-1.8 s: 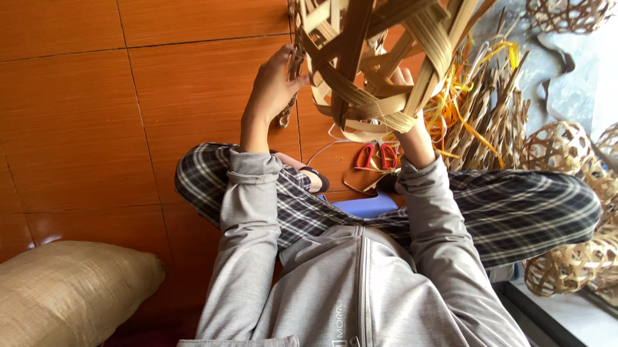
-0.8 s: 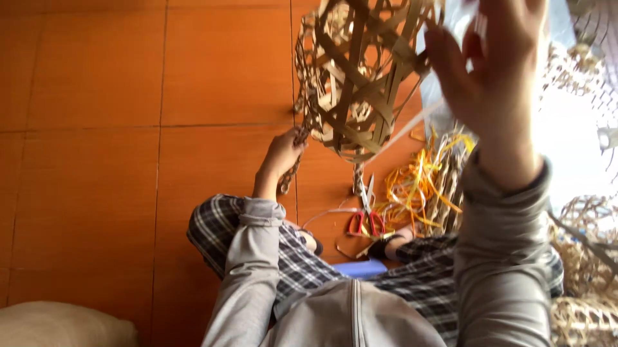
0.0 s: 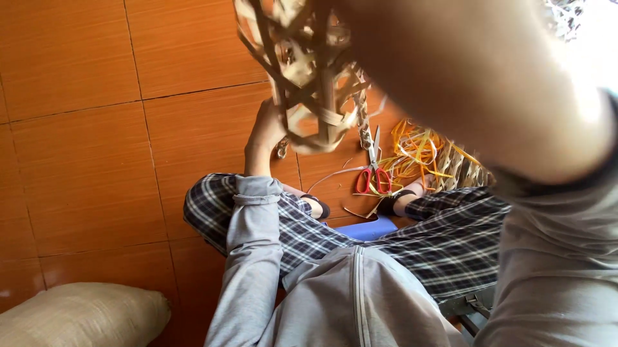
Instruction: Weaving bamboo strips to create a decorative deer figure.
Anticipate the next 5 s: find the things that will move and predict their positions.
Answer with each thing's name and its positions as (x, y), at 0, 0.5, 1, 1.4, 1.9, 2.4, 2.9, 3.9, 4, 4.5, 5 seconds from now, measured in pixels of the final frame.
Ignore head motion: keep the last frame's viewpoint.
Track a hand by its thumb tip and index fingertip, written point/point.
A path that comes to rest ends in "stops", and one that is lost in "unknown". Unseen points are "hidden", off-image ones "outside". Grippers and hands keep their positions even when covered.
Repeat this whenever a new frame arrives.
woven bamboo deer figure: (309, 67) (333, 83) (328, 108) (353, 109) (338, 115) (350, 104) (331, 95) (352, 87) (354, 91) (344, 92) (357, 74)
left hand: (298, 101)/(295, 95) (299, 107)/(296, 81) (290, 110)/(286, 97) (295, 95)/(299, 83) (280, 106)/(279, 97) (289, 118)/(279, 106) (295, 103)/(295, 90) (303, 116)/(289, 88) (295, 121)/(281, 102) (343, 156)/(342, 150) (303, 116)/(297, 113)

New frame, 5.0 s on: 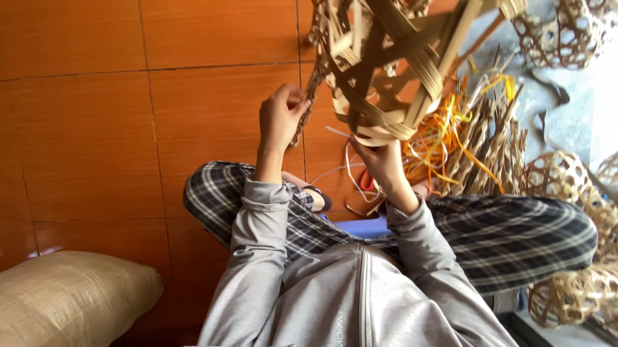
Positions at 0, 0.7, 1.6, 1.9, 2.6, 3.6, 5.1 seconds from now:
woven bamboo deer figure: (377, 63) (340, 14) (336, 27) (338, 33) (335, 41) (348, 42) (330, 45)
white plastic tying strip: (339, 133) (360, 94) (387, 147) (380, 148) (339, 143) (335, 132) (326, 138)
left hand: (315, 104)/(309, 100) (343, 90)/(337, 79) (313, 70)/(328, 67) (314, 74)/(325, 74) (314, 78)/(320, 77) (323, 105)/(318, 91) (306, 104)/(304, 94)
right hand: (351, 139)/(355, 131) (365, 109)/(371, 116) (327, 108)/(344, 65) (324, 111)/(342, 74) (331, 96)/(329, 91) (334, 87)/(332, 83) (310, 92)/(303, 86)

